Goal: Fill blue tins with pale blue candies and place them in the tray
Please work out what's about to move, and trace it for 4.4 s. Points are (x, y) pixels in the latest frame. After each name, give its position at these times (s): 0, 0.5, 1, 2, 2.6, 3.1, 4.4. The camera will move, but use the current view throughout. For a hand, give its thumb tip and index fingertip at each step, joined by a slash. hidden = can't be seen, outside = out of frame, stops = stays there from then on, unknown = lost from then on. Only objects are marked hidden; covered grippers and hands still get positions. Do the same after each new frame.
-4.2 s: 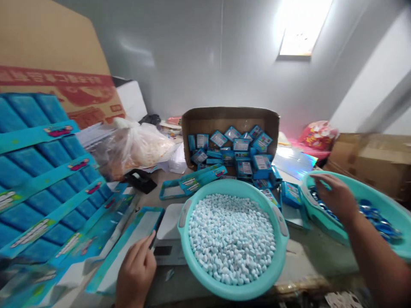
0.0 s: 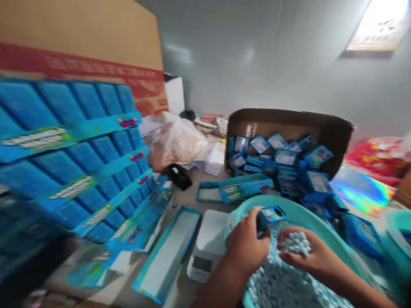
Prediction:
blue candy tin with a round opening: (271, 219) (265, 219) (272, 227) (276, 231) (274, 230) (274, 230) (270, 229)
handful of pale blue candies: (296, 244) (298, 218) (303, 209) (297, 215) (293, 217) (294, 218) (296, 221)
left hand: (264, 232)/(260, 210) (264, 229)/(260, 210) (269, 238)/(273, 219) (272, 243)/(276, 221) (272, 242)/(274, 219) (271, 241)/(274, 219) (272, 237)/(273, 221)
right hand: (276, 255)/(277, 248) (284, 225)/(286, 219) (296, 197)/(301, 194) (293, 202)/(298, 201) (293, 203)/(298, 206) (296, 204)/(297, 210) (296, 205)/(288, 207)

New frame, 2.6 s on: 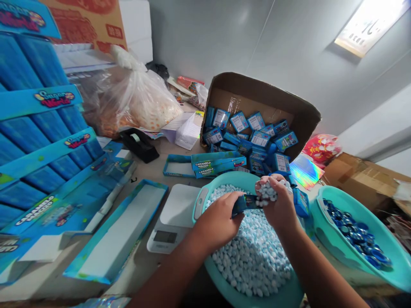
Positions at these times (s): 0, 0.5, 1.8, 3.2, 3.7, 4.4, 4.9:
blue candy tin with a round opening: (246, 204) (246, 203) (238, 203) (237, 201) (236, 201) (242, 204) (239, 202)
left hand: (242, 214)/(247, 194) (242, 213)/(247, 194) (243, 210)/(245, 196) (241, 207)/(241, 191) (244, 206)/(241, 191) (226, 206)/(230, 212) (250, 215)/(238, 183)
right hand: (270, 179)/(272, 182) (271, 181)/(271, 186) (272, 181)/(264, 183) (285, 179)/(260, 183) (264, 183)/(251, 185) (264, 185)/(250, 186) unknown

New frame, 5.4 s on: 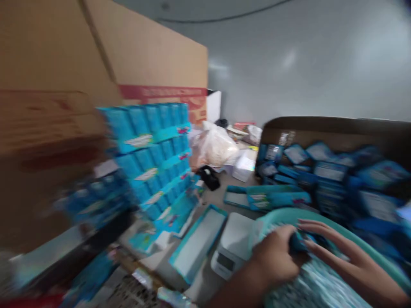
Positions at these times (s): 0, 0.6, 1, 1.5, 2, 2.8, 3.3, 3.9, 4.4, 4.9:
blue candy tin with a round opening: (302, 243) (301, 238) (300, 241) (297, 233) (252, 206) (242, 219) stops
left hand: (315, 264)/(304, 232) (313, 250)/(302, 230) (314, 251)/(302, 233) (315, 248)/(300, 227) (262, 213)/(247, 198) (234, 206)/(235, 197) (216, 203)/(224, 198) (217, 208)/(226, 206) (233, 186)/(229, 186) (237, 198)/(243, 199)
right hand: (304, 243)/(296, 228) (326, 259)/(321, 236) (313, 232)/(331, 246) (347, 227)/(319, 237) (305, 273)/(294, 244) (303, 303)/(286, 274) (304, 273)/(299, 266) unknown

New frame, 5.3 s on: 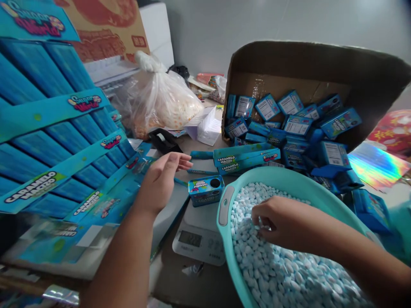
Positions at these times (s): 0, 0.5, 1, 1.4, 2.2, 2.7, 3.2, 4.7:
left hand: (174, 152)/(190, 160) (170, 147)/(174, 148) (166, 148)/(175, 155) (172, 150)/(177, 155) (174, 153)/(169, 141) (177, 153)/(171, 140) (178, 153)/(173, 144) (208, 181)/(208, 169)
right hand: (267, 231)/(267, 231) (253, 231)/(248, 221) (265, 236)/(266, 240) (261, 219)/(263, 227) (214, 185)/(210, 181) (230, 178)/(226, 178) (265, 234)/(259, 232) (243, 171)/(241, 180)

